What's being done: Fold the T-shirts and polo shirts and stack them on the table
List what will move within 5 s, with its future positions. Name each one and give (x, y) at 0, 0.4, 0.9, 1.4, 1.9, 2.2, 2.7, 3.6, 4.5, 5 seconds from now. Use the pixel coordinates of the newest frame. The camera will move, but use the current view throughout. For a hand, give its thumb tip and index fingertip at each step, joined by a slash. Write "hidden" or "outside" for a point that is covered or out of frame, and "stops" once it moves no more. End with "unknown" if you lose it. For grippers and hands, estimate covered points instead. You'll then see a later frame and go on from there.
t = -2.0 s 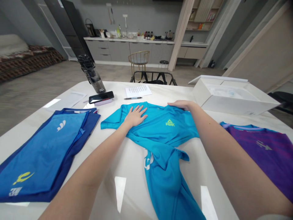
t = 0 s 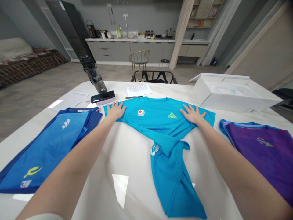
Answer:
turquoise T-shirt: (164, 139) (165, 140) (163, 136) (165, 138) (167, 158) (161, 171) (159, 163) (161, 175) (163, 171) (164, 176)
left hand: (126, 106)/(123, 102) (128, 107)/(125, 103) (160, 121)/(158, 115) (172, 150)/(173, 138) (163, 181)/(169, 181) outside/(148, 214) (139, 213)/(136, 196) outside/(123, 219) outside/(145, 193) outside/(145, 196)
right hand: (181, 110)/(184, 105) (188, 111)/(191, 106) (165, 121)/(165, 114) (177, 139)/(176, 135) (181, 185)/(176, 176) (167, 206)/(155, 194) (188, 209)/(184, 190) outside outside/(200, 196) outside/(199, 198)

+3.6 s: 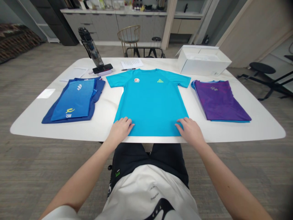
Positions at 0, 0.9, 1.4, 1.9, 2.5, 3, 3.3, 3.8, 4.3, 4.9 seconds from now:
turquoise T-shirt: (150, 102) (152, 103) (152, 103) (152, 104) (151, 106) (152, 107) (150, 109) (150, 108) (153, 106) (154, 107)
left hand: (134, 125)/(131, 126) (143, 125)/(142, 115) (143, 125)/(142, 113) (140, 124)/(139, 113) (145, 94)/(143, 88) (146, 89)/(145, 84) (142, 80)/(139, 77) (146, 77)/(140, 75) (148, 79)/(147, 75) (166, 72)/(166, 71)
right hand: (176, 125)/(177, 124) (170, 124)/(172, 114) (169, 124)/(171, 114) (168, 125)/(171, 115) (159, 90)/(160, 86) (157, 84)/(160, 81) (154, 79)/(158, 77) (152, 76)/(157, 74) (158, 75)/(161, 70) (192, 78)/(191, 78)

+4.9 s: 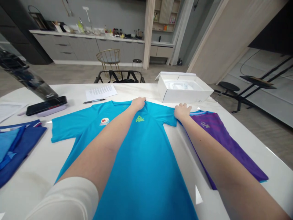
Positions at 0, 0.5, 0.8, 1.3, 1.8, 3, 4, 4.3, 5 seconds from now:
turquoise T-shirt: (133, 153) (132, 153) (121, 158) (119, 160) (115, 158) (106, 177) (87, 219) (87, 206) (84, 216)
right hand: (176, 109)/(175, 109) (167, 106)/(169, 107) (118, 96)/(128, 96) (133, 104)/(131, 102) (132, 95)/(135, 96) (135, 172)/(137, 166) outside outside outside

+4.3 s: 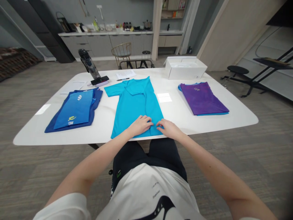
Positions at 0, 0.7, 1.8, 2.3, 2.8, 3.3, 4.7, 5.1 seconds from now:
left hand: (150, 126)/(152, 125) (150, 132)/(153, 132) (148, 126)/(148, 126) (137, 95)/(139, 94) (131, 85)/(130, 86) (122, 82)/(122, 83) (140, 78)/(141, 78) (133, 83)/(133, 83)
right hand: (158, 128)/(157, 127) (162, 136)/(160, 130) (157, 122)/(157, 122) (148, 94)/(148, 94) (145, 81)/(146, 80) (142, 78)/(143, 78) (141, 76)/(144, 83) (144, 84)/(145, 86)

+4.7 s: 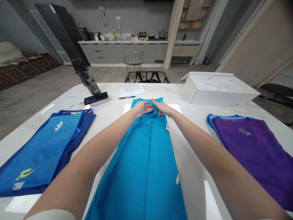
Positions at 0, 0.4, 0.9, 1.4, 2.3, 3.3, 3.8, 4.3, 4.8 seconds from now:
turquoise T-shirt: (144, 153) (144, 151) (145, 148) (145, 150) (146, 161) (144, 170) (143, 180) (148, 184) (149, 176)
left hand: (150, 102)/(151, 103) (139, 106)/(138, 105) (140, 101)/(140, 101) (141, 103)/(141, 102) (143, 133)/(144, 129) (113, 207)/(115, 202) outside outside outside
right hand: (150, 100)/(154, 110) (154, 110)/(156, 113) (159, 109)/(164, 109) (162, 111)/(162, 108) (164, 122)/(160, 122) (129, 183)/(126, 177) (135, 203)/(132, 194) outside outside/(146, 207)

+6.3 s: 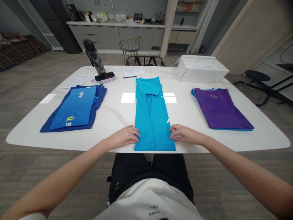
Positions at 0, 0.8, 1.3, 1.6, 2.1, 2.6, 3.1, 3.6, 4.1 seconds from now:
turquoise T-shirt: (152, 112) (150, 101) (151, 97) (150, 96) (151, 94) (150, 93) (150, 91) stops
left hand: (137, 142)/(138, 145) (143, 101)/(140, 101) (142, 90)/(140, 91) (143, 91)/(141, 91) (143, 80)/(142, 79) (149, 82)/(149, 80) (148, 84)/(148, 82) (149, 93)/(148, 88) (151, 97)/(149, 92)
right hand: (172, 139)/(171, 141) (159, 103)/(162, 103) (162, 91)/(164, 93) (158, 94)/(162, 96) (158, 82)/(159, 84) (151, 79)/(149, 78) (152, 83)/(152, 80) (153, 90)/(154, 86) (152, 97)/(154, 92)

